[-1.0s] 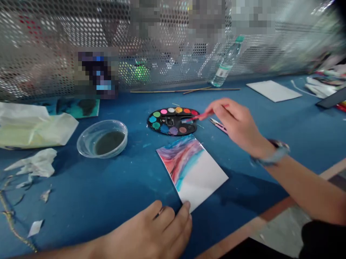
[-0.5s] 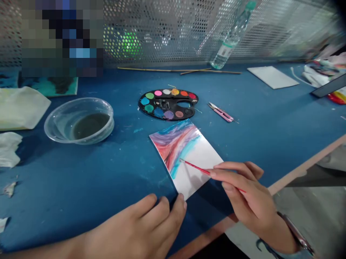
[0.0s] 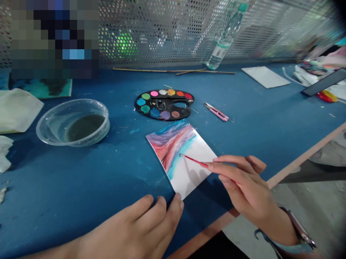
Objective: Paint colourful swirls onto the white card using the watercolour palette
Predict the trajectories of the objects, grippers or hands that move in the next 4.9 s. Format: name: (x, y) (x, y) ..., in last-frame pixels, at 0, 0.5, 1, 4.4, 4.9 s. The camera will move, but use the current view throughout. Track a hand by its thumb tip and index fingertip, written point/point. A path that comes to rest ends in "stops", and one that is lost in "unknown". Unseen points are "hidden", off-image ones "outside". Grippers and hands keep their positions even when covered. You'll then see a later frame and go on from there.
red paintbrush: (204, 165) (221, 141) (147, 93) (174, 84) (173, 84)
right hand: (225, 181)/(207, 178) (237, 151)/(222, 147) (154, 78)/(142, 92) (176, 74)/(173, 84) (174, 73)/(172, 84)

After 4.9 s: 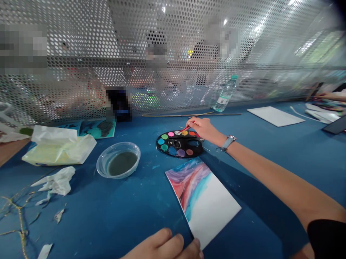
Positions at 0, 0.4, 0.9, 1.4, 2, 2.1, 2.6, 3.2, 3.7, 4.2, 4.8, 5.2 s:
red paintbrush: (188, 127) (192, 123) (224, 202) (224, 198) (226, 200) (226, 196) (222, 207) (234, 191) (229, 149) (125, 153) (128, 153) (137, 134)
right hand: (189, 121)/(187, 127) (195, 117)/(192, 123) (245, 218)/(227, 211) (243, 219)/(225, 214) (246, 203)/(229, 197) (243, 208)/(226, 202) (241, 221)/(222, 215) (248, 200)/(232, 194) (241, 150)/(228, 151) (121, 145)/(126, 151) (125, 139)/(128, 149) (134, 126)/(137, 135)

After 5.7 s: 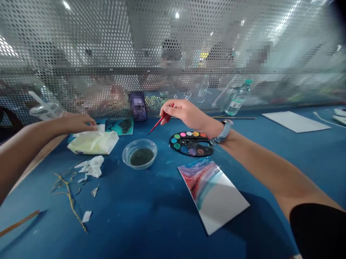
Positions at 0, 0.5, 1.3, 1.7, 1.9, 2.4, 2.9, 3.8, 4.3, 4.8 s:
red paintbrush: (160, 120) (208, 104) (241, 152) (212, 169) (214, 167) (209, 169) (211, 170) (221, 166) (200, 170) (196, 172)
white tissue sheet: (93, 129) (167, 134) (168, 194) (169, 217) (169, 228) (175, 224) (174, 222) stops
left hand: (100, 105)/(100, 118) (179, 106)/(174, 111) unknown
right hand: (162, 106)/(163, 116) (216, 94)/(206, 102) (247, 148)/(239, 150) (219, 174)/(211, 172) (223, 174)/(215, 171) (218, 176)/(209, 175) (226, 173)/(215, 170) (228, 173)/(218, 173) (215, 179)/(201, 177) (209, 181)/(195, 182)

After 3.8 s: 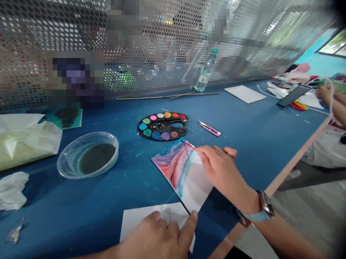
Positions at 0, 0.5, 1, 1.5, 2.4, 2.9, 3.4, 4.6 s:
red paintbrush: (195, 148) (174, 159) (170, 162) (167, 171) (177, 163) (180, 164) (175, 166) (225, 151)
right hand: (202, 155)/(193, 157) (190, 165)/(176, 166) (184, 170)/(170, 174) (185, 171)/(170, 175) (193, 174)/(177, 179) (196, 172)/(181, 175) (193, 173)/(176, 176) (233, 155)/(223, 154)

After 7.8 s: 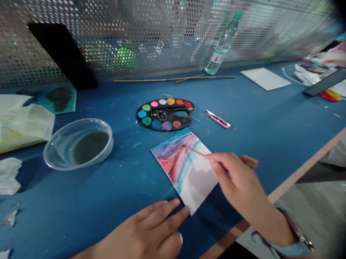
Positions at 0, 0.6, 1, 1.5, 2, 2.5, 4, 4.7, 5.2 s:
red paintbrush: (203, 155) (183, 168) (199, 162) (192, 175) (204, 159) (207, 149) (219, 140) (194, 146) (211, 132)
right hand: (212, 164)/(201, 163) (201, 174)/(188, 173) (212, 170)/(202, 169) (211, 170)/(202, 174) (216, 164)/(207, 167) (221, 154)/(211, 155) (228, 147)/(219, 144) (207, 153)/(196, 151) (219, 140)/(208, 137)

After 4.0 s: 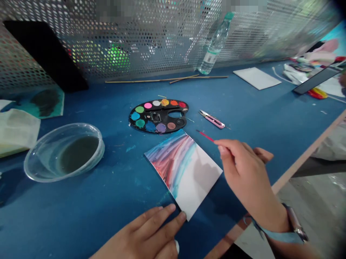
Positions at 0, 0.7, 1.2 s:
red paintbrush: (213, 141) (188, 149) (205, 133)
right hand: (222, 148)/(213, 146) (202, 156)/(190, 154) (213, 141)/(203, 139)

